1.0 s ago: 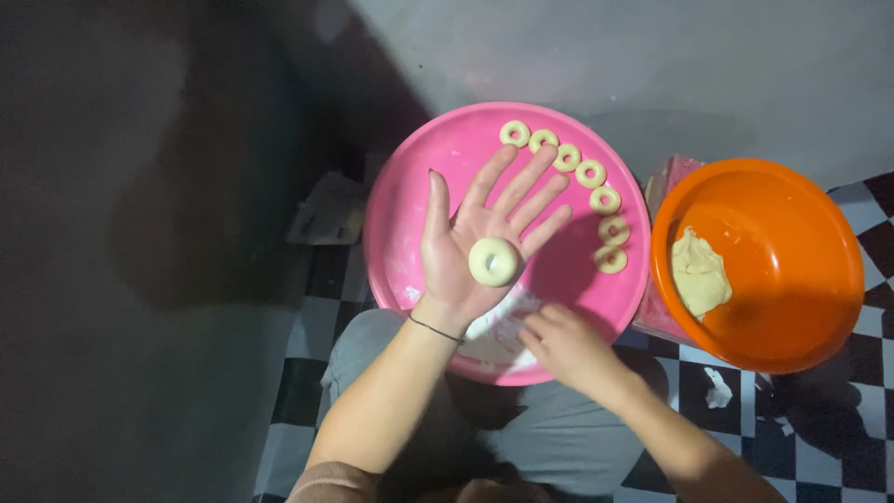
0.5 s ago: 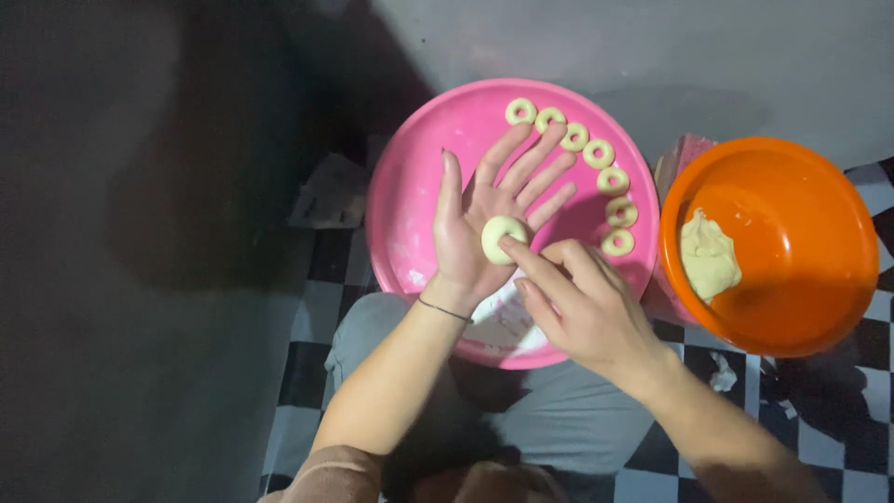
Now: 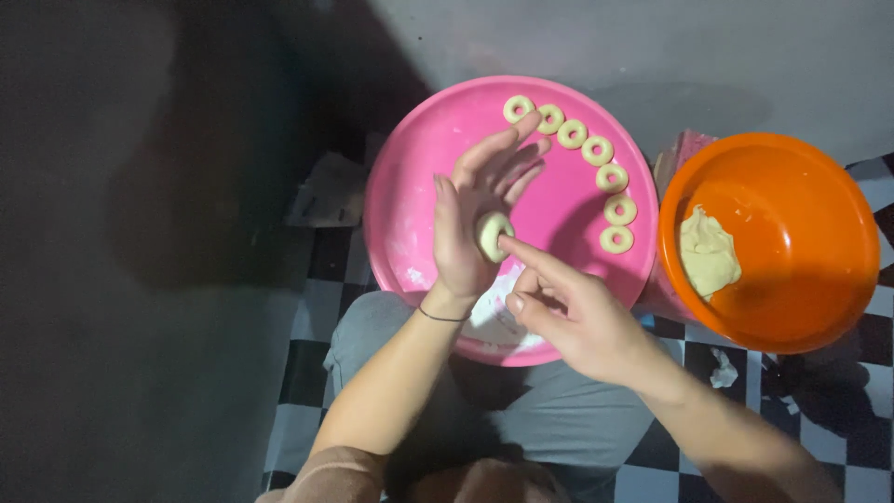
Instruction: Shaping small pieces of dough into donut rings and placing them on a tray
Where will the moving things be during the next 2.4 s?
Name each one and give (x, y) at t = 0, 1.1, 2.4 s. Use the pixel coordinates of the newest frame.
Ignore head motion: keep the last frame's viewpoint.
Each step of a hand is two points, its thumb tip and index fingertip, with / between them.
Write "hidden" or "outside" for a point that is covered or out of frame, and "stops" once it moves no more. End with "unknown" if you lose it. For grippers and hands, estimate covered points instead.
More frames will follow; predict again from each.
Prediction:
small round dough piece: (493, 236) (500, 248) (471, 201)
left hand: (432, 176)/(512, 130) (455, 154)/(534, 122) (459, 155)/(497, 117)
right hand: (517, 306)/(497, 247) (509, 261)/(496, 218) (519, 324)/(509, 312)

